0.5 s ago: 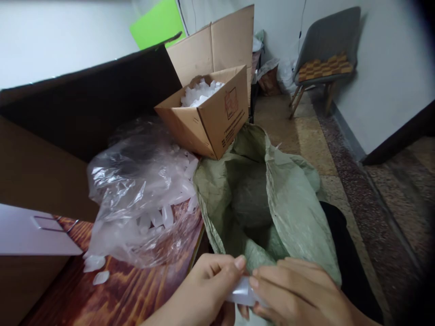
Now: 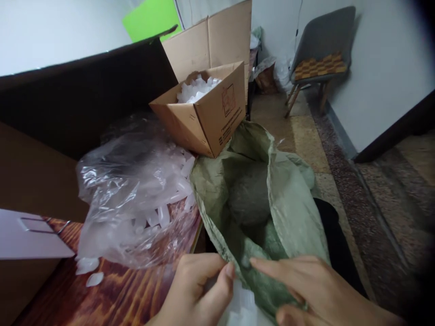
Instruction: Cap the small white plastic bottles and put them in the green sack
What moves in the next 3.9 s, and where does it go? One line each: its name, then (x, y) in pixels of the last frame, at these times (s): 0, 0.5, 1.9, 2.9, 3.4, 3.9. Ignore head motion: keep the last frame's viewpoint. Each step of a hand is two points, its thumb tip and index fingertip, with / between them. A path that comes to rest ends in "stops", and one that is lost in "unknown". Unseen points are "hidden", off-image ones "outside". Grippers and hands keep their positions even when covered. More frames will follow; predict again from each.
small white plastic bottle: (226, 281) (218, 275) (211, 247) (237, 250) (254, 251) (256, 256)
translucent bottle cap: hidden hidden hidden (351, 178) (275, 257) (272, 259)
green woven sack: (260, 210) (258, 218) (255, 199) (267, 185) (276, 199) (276, 199)
left hand: (233, 264)/(219, 295) (214, 253)/(202, 280) (204, 241)/(207, 249) (277, 266)/(267, 270) (249, 235)/(258, 253) (256, 233)/(244, 257)
right hand: outside/(256, 272) (273, 239)/(268, 239) (246, 206)/(247, 203) (343, 180)/(339, 171) (277, 262)/(270, 255) (271, 260)/(276, 266)

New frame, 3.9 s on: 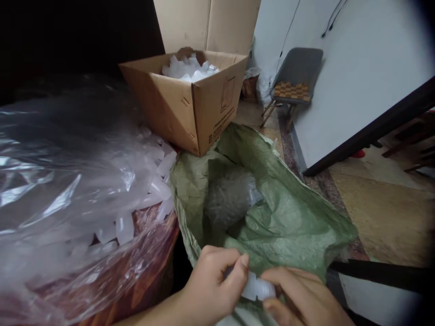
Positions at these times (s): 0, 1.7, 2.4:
left hand: (248, 257)/(231, 285) (148, 205)/(162, 190) (252, 263)/(226, 261)

